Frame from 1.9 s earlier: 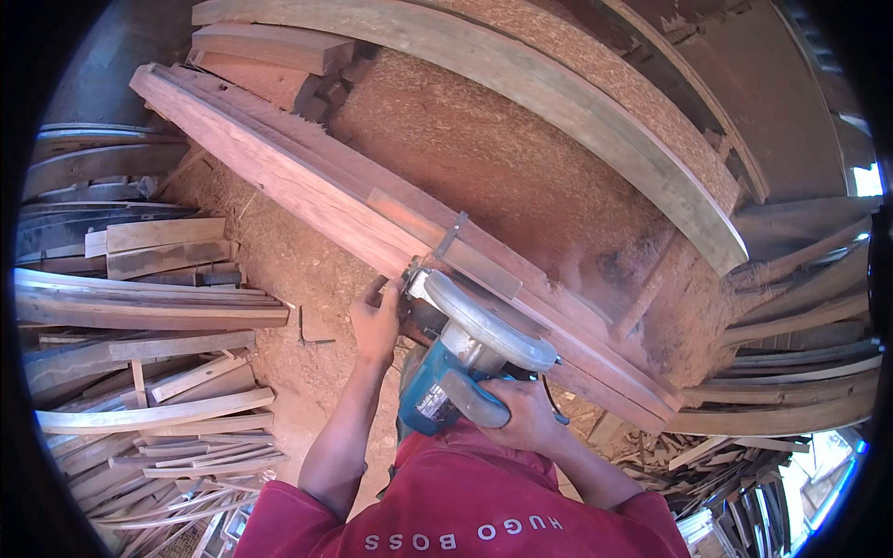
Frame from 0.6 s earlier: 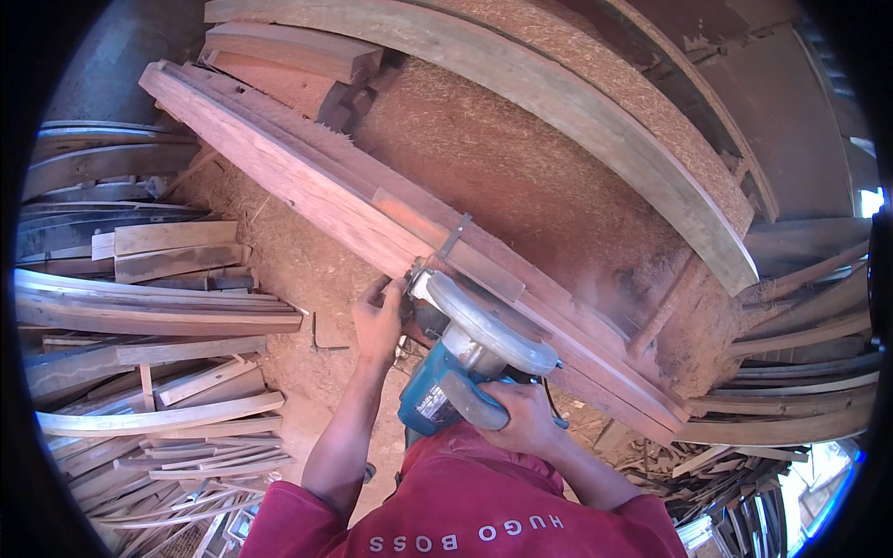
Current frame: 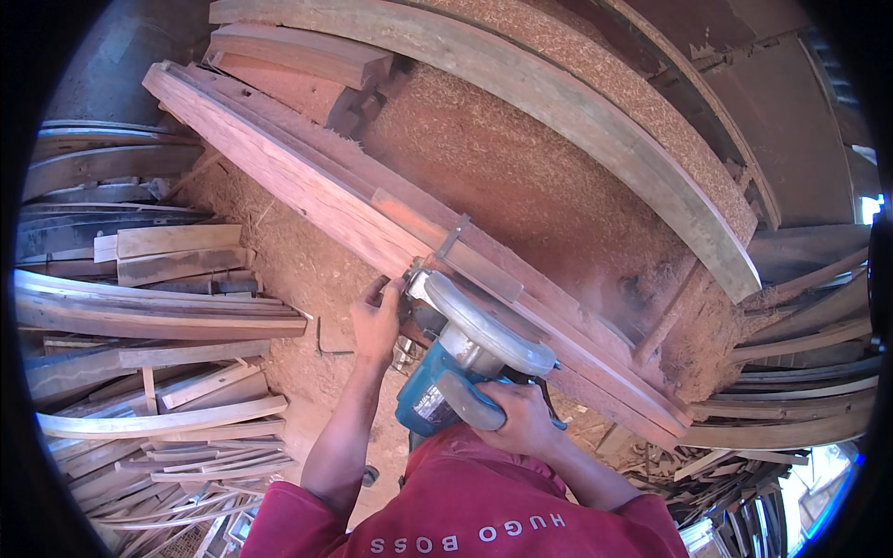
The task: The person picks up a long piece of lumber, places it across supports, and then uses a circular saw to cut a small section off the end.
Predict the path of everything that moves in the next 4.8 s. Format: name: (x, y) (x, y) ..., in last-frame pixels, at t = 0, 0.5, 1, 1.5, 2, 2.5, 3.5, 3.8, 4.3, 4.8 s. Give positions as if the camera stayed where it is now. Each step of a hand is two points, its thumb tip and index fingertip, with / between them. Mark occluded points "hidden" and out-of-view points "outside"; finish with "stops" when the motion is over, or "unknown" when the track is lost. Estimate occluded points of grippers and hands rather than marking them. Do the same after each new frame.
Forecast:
blue and silver circular saw: (460, 347) (447, 339) (434, 331) (421, 323) (408, 315) (397, 305) (373, 285) (366, 279) (354, 274) (342, 263)
left hand: (397, 281)/(394, 279) (384, 273)/(387, 272) (372, 264)/(376, 264) (362, 256)/(366, 255) (352, 250)/(354, 249) (343, 243)/(346, 242) (324, 224)/(327, 229) (317, 220)/(320, 224) (308, 216)/(316, 220) (300, 208)/(305, 213)
right hand: (473, 422)/(474, 391) (458, 412)/(458, 382) (445, 407)/(445, 374) (430, 398)/(432, 365) (415, 388)/(416, 355) (398, 376)/(400, 345) (371, 355)/(374, 324) (366, 351)/(367, 315) (347, 345)/(353, 311) (332, 333)/(339, 300)

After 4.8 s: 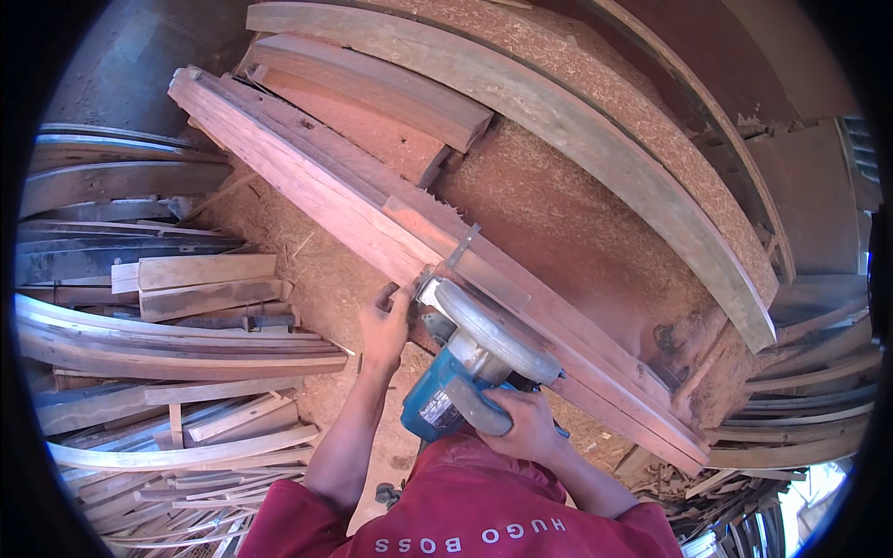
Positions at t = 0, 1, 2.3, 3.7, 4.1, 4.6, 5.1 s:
blue and silver circular saw: (469, 354) (445, 337) (414, 317) (381, 291) (374, 285) (364, 277) (352, 272)
left hand: (407, 288)/(402, 285) (385, 271)/(385, 271) (357, 253)/(360, 254) (332, 234)/(337, 237) (327, 229)/(331, 233) (318, 222)/(323, 226) (310, 217)/(316, 221)
right hand: (475, 428)/(480, 396) (449, 409)/(453, 378) (418, 393)/(422, 360) (378, 364)/(382, 331) (370, 359)/(375, 325) (358, 351)/(363, 315) (348, 346)/(353, 312)

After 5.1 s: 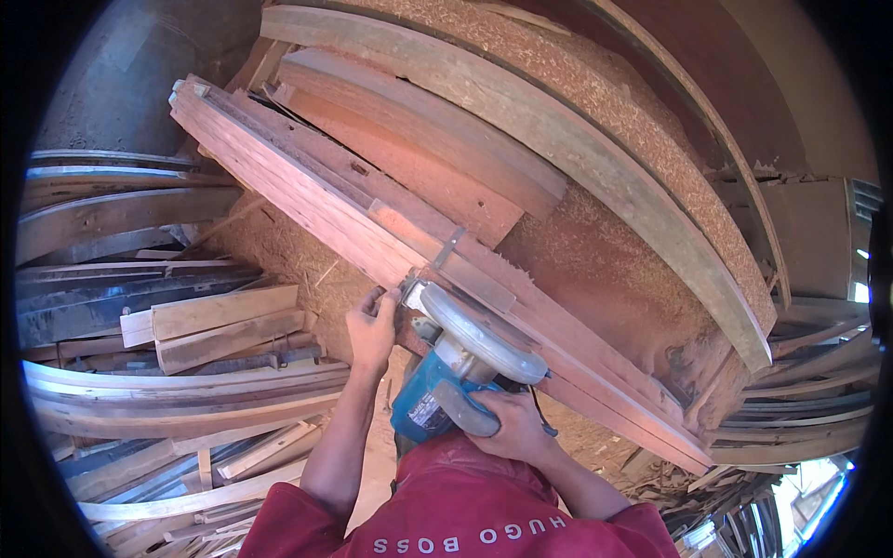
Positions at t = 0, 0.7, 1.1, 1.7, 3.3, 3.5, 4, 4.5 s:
blue and silver circular saw: (455, 356) (442, 345) (432, 339) (419, 332) (383, 307) (378, 303) (368, 298) (360, 291)
left hand: (394, 293)/(392, 290) (381, 283)/(379, 280) (372, 277)/(372, 276) (361, 269)/(361, 267) (330, 247)/(333, 247) (326, 243)/(331, 244) (317, 239)/(322, 239) (311, 232)/(316, 233)
right hand: (466, 429)/(469, 399) (452, 420)/(453, 388) (441, 414)/(443, 382) (426, 409)/(427, 373) (388, 382)/(388, 349) (382, 381)/(383, 344) (369, 372)/(371, 339) (358, 366)/(362, 332)

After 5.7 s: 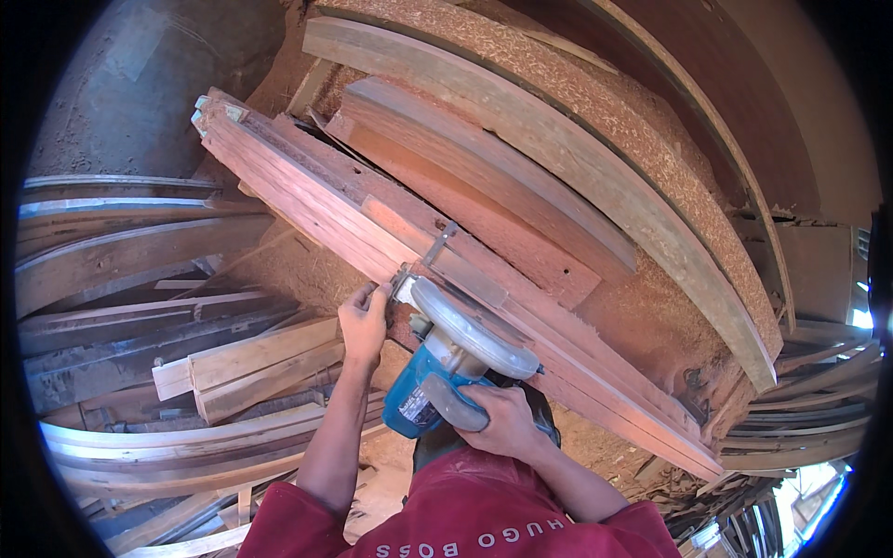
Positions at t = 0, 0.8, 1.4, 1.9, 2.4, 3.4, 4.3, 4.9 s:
blue and silver circular saw: (446, 349) (431, 338) (419, 330) (408, 323) (399, 316) (378, 310) (357, 291) (347, 282)
left hand: (385, 287)/(385, 286) (370, 275)/(373, 277) (359, 267)/(364, 268) (351, 261)/(356, 264) (343, 253)/(349, 259) (326, 248)/(330, 251) (310, 233)/(314, 237) (303, 226)/(305, 232)
right hand: (456, 425)/(456, 392) (439, 416)/(438, 380) (427, 410)/(426, 373) (416, 404)/(416, 366) (406, 396)/(405, 357) (381, 391)/(383, 353) (359, 366)/(361, 333) (344, 359)/(347, 321)

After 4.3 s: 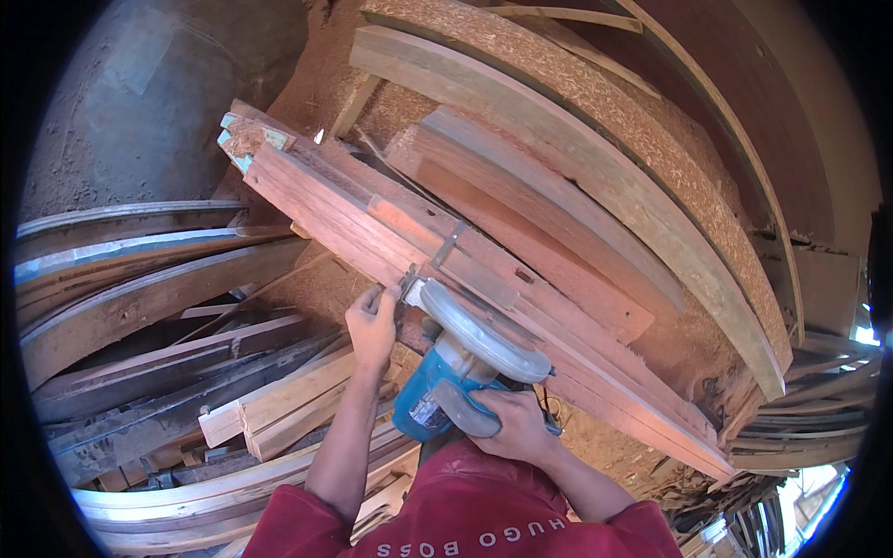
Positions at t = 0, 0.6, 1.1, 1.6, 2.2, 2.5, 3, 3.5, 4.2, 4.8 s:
blue and silver circular saw: (456, 353) (445, 344) (433, 337) (424, 330) (411, 320) (404, 316) (392, 307) (379, 299) (364, 289) (350, 279)
left hand: (394, 289)/(390, 287) (384, 280)/(378, 280) (373, 273)/(372, 273) (364, 266)/(366, 268) (353, 259)/(354, 259) (348, 255)/(349, 256) (338, 247)/(338, 250) (328, 243)/(327, 244) (316, 231)/(319, 235) (306, 222)/(308, 226)
right hand: (469, 427)/(471, 398) (454, 422)/(455, 387) (443, 416)/(443, 381) (431, 409)/(432, 374) (416, 401)/(418, 366) (410, 398)/(412, 361) (396, 390)/(398, 352) (381, 381)/(382, 344) (365, 370)/(367, 333) (348, 357)/(350, 320)

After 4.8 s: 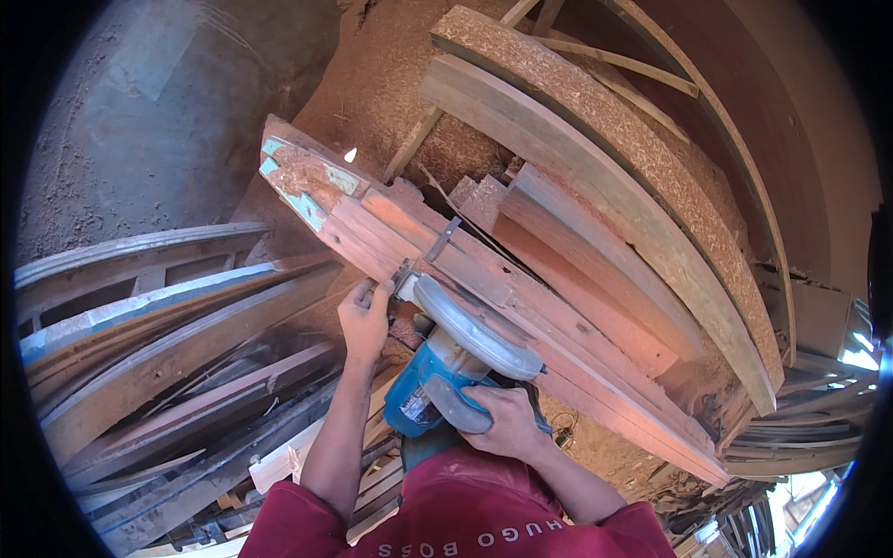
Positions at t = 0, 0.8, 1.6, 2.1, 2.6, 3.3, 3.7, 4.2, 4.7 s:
blue and silver circular saw: (448, 349) (427, 335) (405, 319) (391, 310) (377, 302) (361, 289) (351, 283) (346, 279) (344, 279)
left hand: (387, 282)/(382, 281) (369, 268)/(360, 268) (349, 253)/(342, 254) (337, 245)/(334, 244) (326, 238)/(324, 237) (312, 226)/(312, 227) (305, 223)/(307, 224) (302, 220)/(303, 221) (299, 219)/(300, 220)
right hand: (458, 426)/(459, 393) (436, 413)/(438, 378) (411, 399)/(412, 362) (398, 391)/(400, 353) (383, 384)/(383, 345) (364, 373)/(364, 333) (353, 363)/(354, 325) (347, 360)/(349, 324) (347, 361)/(345, 321)

